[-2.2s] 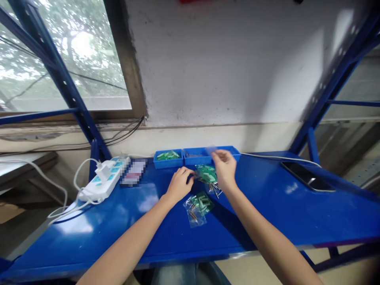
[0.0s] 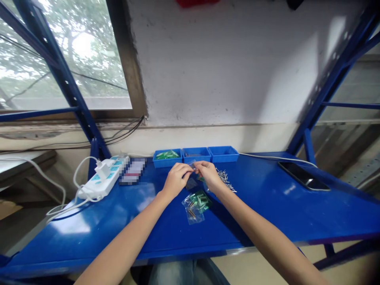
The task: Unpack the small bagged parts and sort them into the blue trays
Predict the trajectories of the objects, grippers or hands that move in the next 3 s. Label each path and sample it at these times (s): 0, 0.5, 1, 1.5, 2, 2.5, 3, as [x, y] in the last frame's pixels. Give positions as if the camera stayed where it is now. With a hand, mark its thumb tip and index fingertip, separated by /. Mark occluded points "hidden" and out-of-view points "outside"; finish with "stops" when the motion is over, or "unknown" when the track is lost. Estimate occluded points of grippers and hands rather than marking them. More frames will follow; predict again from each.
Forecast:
small clear bag of screws: [193, 167] [230, 132] hidden hidden hidden hidden hidden
small clear bag of screws: hidden [189, 181] [191, 171] [187, 168] [191, 169] [254, 132] hidden
left hand: [191, 172]/[193, 172] [190, 183]/[189, 179] [187, 173]/[190, 173] [184, 164]/[188, 172] [189, 171]/[189, 173] [192, 179]/[194, 176] [196, 179]/[198, 176]
right hand: [194, 161]/[193, 166] [224, 130]/[224, 126] [192, 164]/[192, 168] [192, 169]/[189, 169] [193, 163]/[192, 168] [251, 133]/[251, 134] [206, 165]/[208, 160]

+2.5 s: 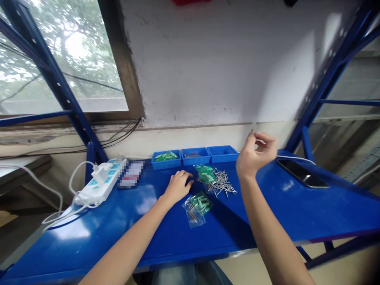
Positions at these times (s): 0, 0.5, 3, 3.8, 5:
left hand: [192, 181]/[193, 178] [196, 181]/[198, 177] [273, 281]/[281, 284] [206, 197]/[200, 191] [189, 176]/[190, 180]
right hand: [251, 134]/[251, 135] [206, 166]/[208, 161] [202, 177]/[201, 173] [199, 176]/[199, 172] [199, 181]/[194, 184]

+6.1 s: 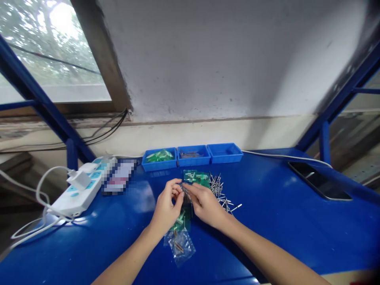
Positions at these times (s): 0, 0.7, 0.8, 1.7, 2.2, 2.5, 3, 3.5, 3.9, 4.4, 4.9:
small clear bag of screws: [185, 191] [186, 187] [187, 186] [181, 189] [187, 190] [189, 175] [187, 183] [184, 189] [188, 186] [188, 189] [187, 194]
left hand: [182, 192]/[181, 184] [181, 192]/[184, 194] [181, 193]/[184, 196] [180, 188]/[181, 182] [180, 196]/[189, 204] [187, 191]/[190, 190] [184, 183]/[189, 182] [184, 188]/[189, 180] [184, 183]/[186, 185] [185, 187]/[185, 189] [187, 191]/[187, 192]
right hand: [190, 193]/[180, 189] [191, 188]/[188, 185] [189, 189]/[189, 179] [204, 172]/[203, 172] [190, 188]/[188, 179] [196, 184]/[192, 168] [195, 181]/[190, 181] [201, 177]/[198, 178] [200, 185]/[193, 186] [194, 190]/[189, 188] [195, 187]/[189, 185]

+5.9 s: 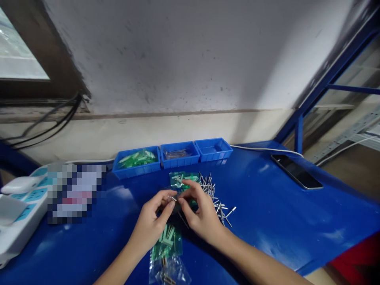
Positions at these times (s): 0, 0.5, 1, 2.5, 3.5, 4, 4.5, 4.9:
small clear bag of screws: [175, 199] [176, 197] [212, 158] hidden hidden hidden hidden hidden
small clear bag of screws: hidden hidden [170, 202] [170, 193] [215, 128] hidden hidden hidden
small clear bag of screws: hidden hidden hidden hidden [165, 202] [170, 206] [169, 194] [176, 196]
left hand: [173, 201]/[175, 194] [171, 199]/[175, 197] [167, 195]/[167, 188] [168, 196]/[174, 195] [164, 199]/[159, 195] [165, 197]/[165, 199] [165, 198]/[165, 203] [173, 202]/[175, 205]
right hand: [183, 201]/[179, 186] [186, 202]/[175, 201] [219, 163]/[218, 157] [182, 194]/[177, 192] [212, 140]/[214, 137] [186, 188]/[183, 184] [178, 201]/[177, 204] [185, 196]/[181, 200]

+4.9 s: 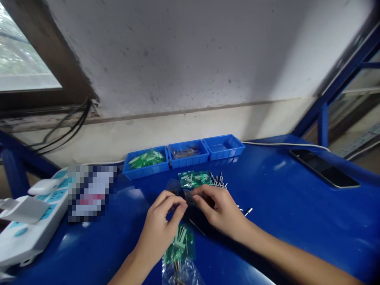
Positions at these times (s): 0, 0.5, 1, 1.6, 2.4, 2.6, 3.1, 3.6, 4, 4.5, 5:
clear bag of green wall plugs: [180, 242] [180, 242] [180, 242] [174, 211] [183, 209] [176, 201] [180, 199] [142, 161] [146, 160] stops
small clear bag of brass screws: [185, 276] [185, 276] [185, 276] [185, 276] [185, 276] [185, 276] [185, 276] [185, 276] [185, 276] [174, 264] [185, 214]
small clear bag of brass screws: [172, 268] [172, 268] [172, 268] [172, 268] [172, 268] [172, 268] [172, 268] [172, 268] [172, 268] [168, 256] [184, 221]
small clear bag of screws: [185, 198] [166, 158] [186, 153] stops
left hand: [182, 204]/[185, 207] [161, 166]/[157, 158] [182, 219]/[188, 202] [174, 213]/[171, 215] [174, 204]/[180, 208] [172, 211]/[176, 207] [171, 201]/[178, 207] [138, 158]/[138, 159] [138, 179]/[149, 165] [159, 214]/[173, 203] [170, 210]/[179, 216]
right hand: [195, 198]/[191, 202] [196, 205]/[186, 198] [202, 188]/[197, 189] [190, 210]/[184, 202] [201, 216]/[184, 215] [190, 214]/[185, 207] [198, 214]/[185, 212] [190, 219]/[184, 200] [187, 251]/[177, 218] [179, 261]/[160, 244] [194, 217]/[189, 221]

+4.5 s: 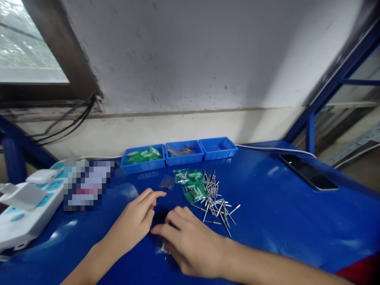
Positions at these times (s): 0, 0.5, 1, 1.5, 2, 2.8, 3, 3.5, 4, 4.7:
small clear bag of brass screws: [165, 250] [178, 205] [174, 204] [174, 199] [229, 135] hidden hidden hidden hidden hidden
small clear bag of brass screws: [160, 241] [176, 209] [175, 208] [175, 206] [177, 206] [174, 207] [176, 195] hidden hidden hidden
small clear bag of screws: [167, 182] [167, 182] [167, 182] [167, 182] [167, 182] [167, 182] [167, 182] [171, 192] [274, 127] hidden
left hand: [153, 205]/[167, 195] [164, 200]/[173, 207] [165, 215]/[175, 216] [166, 207]/[169, 206] [176, 222]/[181, 206] [170, 212]/[169, 214] [168, 206]/[174, 214] [163, 210]/[169, 213] [156, 197]/[170, 194] [163, 194]/[164, 195]
right hand: [169, 246]/[153, 229] [186, 207]/[180, 210] [177, 203]/[173, 210] [181, 212]/[177, 199] [223, 146]/[220, 139] [180, 204]/[178, 205] [183, 199]/[177, 202] [172, 205]/[172, 209] [259, 138]/[262, 132] [176, 193]/[174, 190]

